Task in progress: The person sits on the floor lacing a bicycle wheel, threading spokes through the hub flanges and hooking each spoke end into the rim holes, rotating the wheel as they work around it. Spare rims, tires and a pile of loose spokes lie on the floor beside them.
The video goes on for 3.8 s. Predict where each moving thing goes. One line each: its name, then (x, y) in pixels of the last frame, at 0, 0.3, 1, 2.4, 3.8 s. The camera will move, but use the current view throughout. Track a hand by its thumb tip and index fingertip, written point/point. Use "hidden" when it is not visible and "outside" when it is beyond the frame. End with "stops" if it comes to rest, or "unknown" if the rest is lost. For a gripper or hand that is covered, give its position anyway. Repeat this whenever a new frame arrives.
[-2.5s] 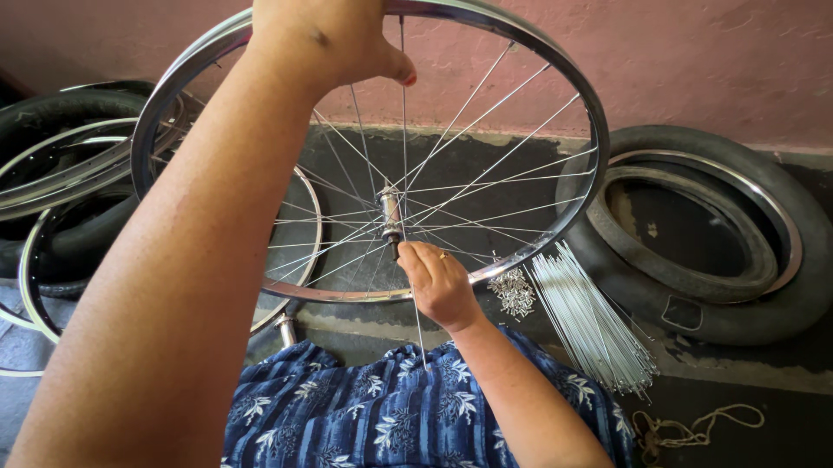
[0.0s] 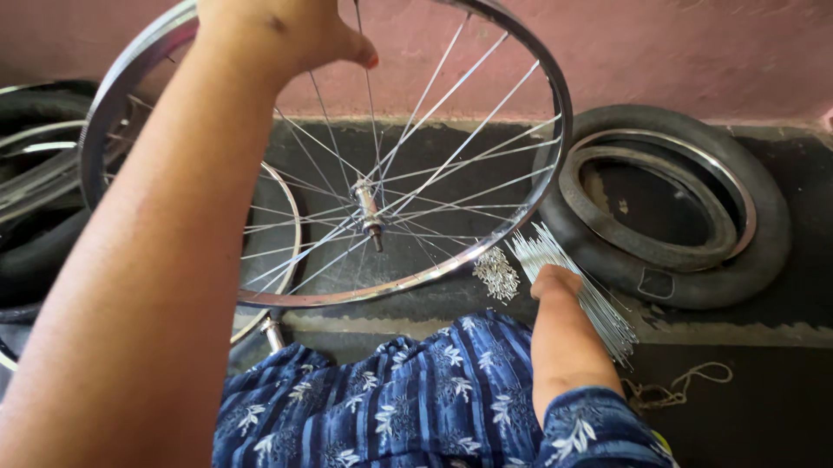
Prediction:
chrome spoked bicycle wheel: (366, 198) (363, 199) (361, 198) (373, 200) (392, 194)
thin metal spoke: hidden hidden (460, 305) (395, 284) hidden
left hand: (366, 64)/(329, 9) (364, 69)/outside (369, 64)/outside (400, 66)/outside (167, 134)/(163, 125)
right hand: (538, 293)/(545, 282) (567, 263)/(566, 257) (446, 292)/(449, 284) (382, 279)/(381, 262) (435, 244)/(447, 203)

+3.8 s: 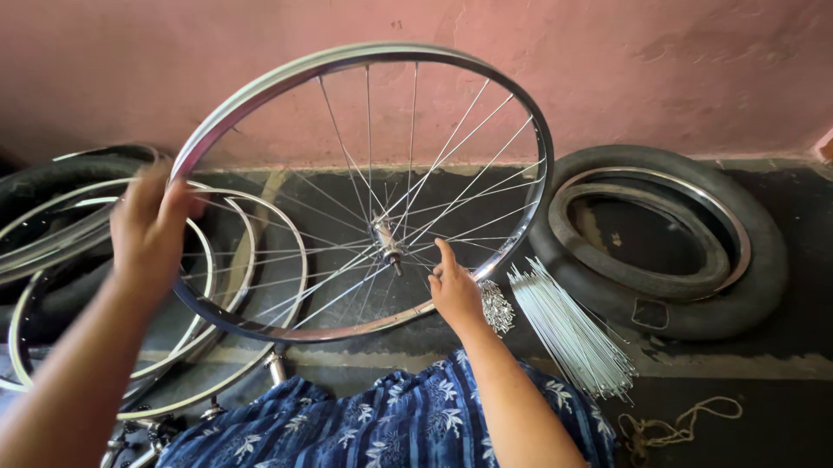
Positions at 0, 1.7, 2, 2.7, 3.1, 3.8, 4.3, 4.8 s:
chrome spoked bicycle wheel: (383, 231) (337, 240) (336, 238) (331, 249) (330, 248) (315, 250) (315, 245) (312, 241)
thin metal spoke: hidden hidden hidden (542, 244) (505, 378) (474, 333) (372, 343) (354, 329)
left hand: (188, 186)/(187, 179) (329, 82)/(284, 73) (329, 81)/(289, 73) (347, 94)/(287, 88) (345, 93)/(287, 87) (274, 91)/(223, 93) (281, 88)/(226, 92) (293, 96)/(237, 98)
right hand: (431, 279)/(441, 241) (540, 331)/(548, 319) (544, 321)/(551, 312) (540, 259)/(543, 248) (507, 395)/(510, 390) (511, 382)/(517, 379) (388, 433)/(391, 433) (370, 392)/(369, 389)

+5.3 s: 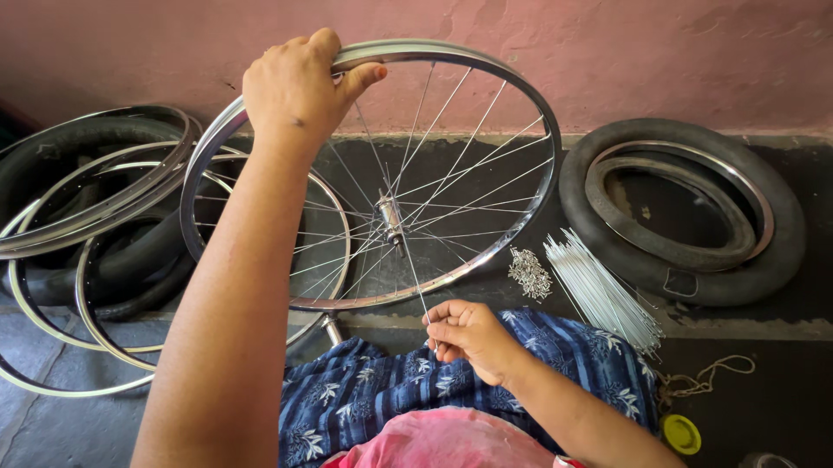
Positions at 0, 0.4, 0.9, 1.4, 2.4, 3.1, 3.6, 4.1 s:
chrome spoked bicycle wheel: (388, 212) (387, 213) (386, 214) (387, 213) (417, 204) (412, 206) stops
thin metal spoke: (416, 279) (417, 285) (415, 280) (407, 264) hidden hidden hidden hidden
thin metal spoke: hidden hidden hidden hidden hidden hidden (489, 280) (435, 251)
left hand: (387, 73)/(326, 73) (386, 73)/(327, 75) (387, 76)/(327, 78) (386, 76)/(326, 77) (436, 61)/(397, 50) (431, 55)/(373, 53) (429, 58)/(371, 56) (446, 67)/(385, 64)
right hand: (431, 328)/(426, 324) (434, 333)/(428, 328) (429, 329)/(423, 327) (423, 312)/(417, 305) (581, 333)/(595, 326) (606, 325)/(611, 325) (516, 321)/(505, 304) (460, 288)/(452, 271)

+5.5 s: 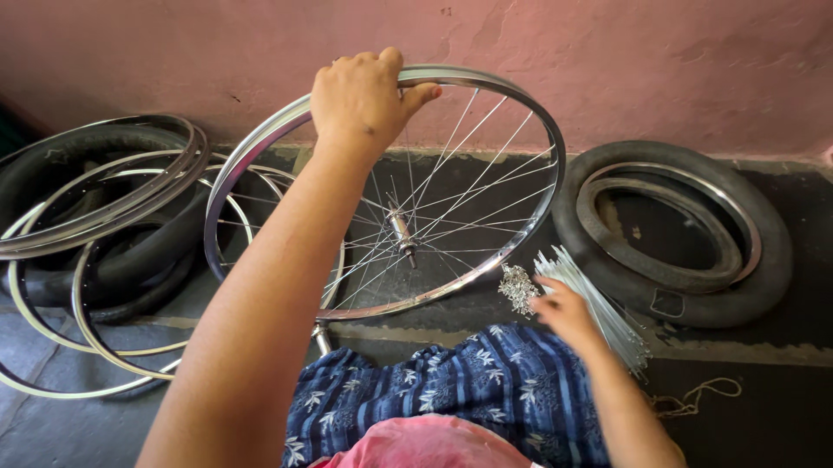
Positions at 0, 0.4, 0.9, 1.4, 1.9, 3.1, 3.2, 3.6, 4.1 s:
chrome spoked bicycle wheel: (398, 225) (434, 223) (424, 226) (376, 228) (366, 227) (372, 236) (374, 235) stops
thin metal spoke: hidden hidden hidden hidden hidden (421, 310) (419, 304) (413, 290) (411, 292)
left hand: (441, 93)/(387, 86) (421, 113)/(399, 88) (285, 180)/(265, 165) (358, 121)/(327, 70) (313, 132)/(294, 76) (326, 143)/(309, 95) (331, 144)/(314, 97) (353, 143)/(337, 93) (347, 143)/(330, 93)
right hand: (528, 299)/(532, 276) (595, 320)/(596, 325) (590, 349)/(595, 349) (599, 344)/(603, 350) (607, 357)/(607, 355) (460, 391)/(456, 393) (454, 378)/(449, 381) (442, 358)/(439, 362) (439, 362)/(436, 365)

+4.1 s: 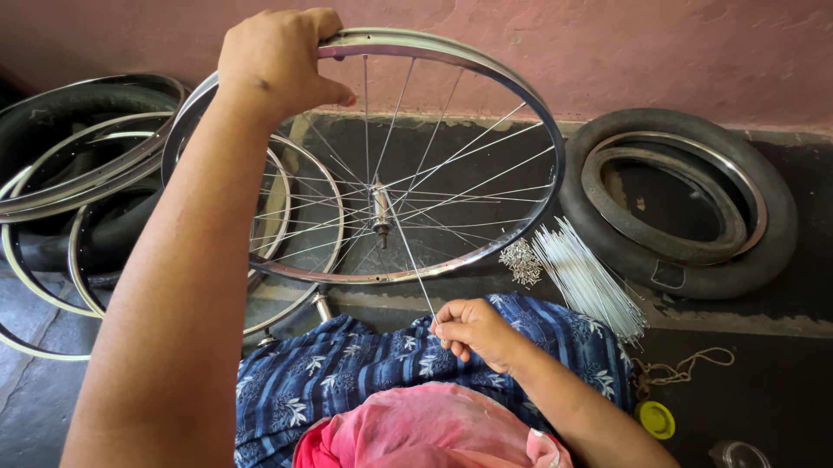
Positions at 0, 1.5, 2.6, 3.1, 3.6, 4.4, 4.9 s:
chrome spoked bicycle wheel: (380, 202) (386, 198) (398, 191) (388, 192) (393, 193) (399, 204) (398, 203)
thin metal spoke: hidden hidden hidden hidden (492, 266) (416, 260) (412, 253)
left hand: (346, 102)/(327, 46) (363, 85)/(346, 45) (386, 59)/(391, 21) (364, 64)/(361, 24) (376, 64)/(375, 28) (378, 60)/(393, 36) (378, 59)/(393, 35)
right hand: (438, 329)/(435, 332) (457, 267)/(453, 251) (592, 294)/(598, 283) (611, 305)/(614, 304) (522, 329)/(518, 303) (434, 307)/(427, 285) (426, 287)/(420, 267)

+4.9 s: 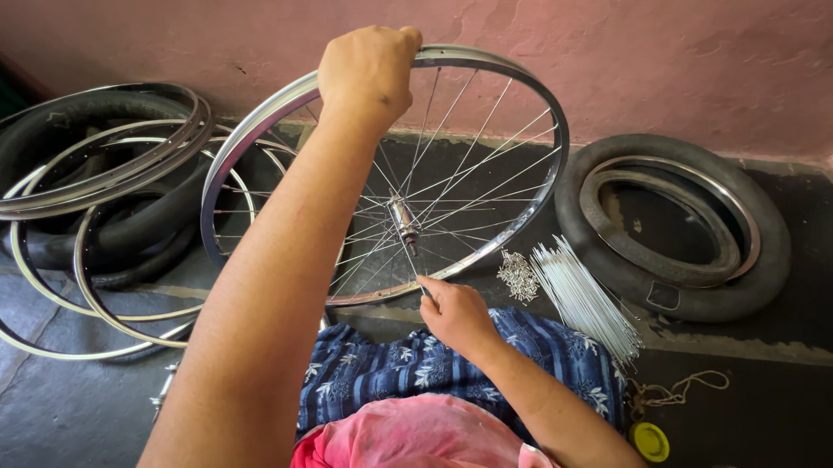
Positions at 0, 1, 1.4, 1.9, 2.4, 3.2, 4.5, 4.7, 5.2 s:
chrome spoked bicycle wheel: (401, 214) (399, 213) (400, 214) (401, 212) (409, 213) (381, 209) (386, 214) (380, 213) (394, 194)
left hand: (388, 78)/(403, 57) (392, 83)/(404, 58) (397, 92)/(407, 64) (400, 92)/(409, 63) (451, 84)/(435, 69) (356, 91)/outside (361, 93)/(355, 69) (341, 95)/(332, 72) (284, 273)/(276, 250)
right hand: (425, 298)/(420, 278) (433, 256)/(428, 238) (458, 253)/(421, 232) (457, 249)/(423, 225) (548, 274)/(607, 255) (474, 271)/(472, 250) (426, 265)/(433, 262) (403, 295)/(396, 281) (442, 262)/(434, 249)

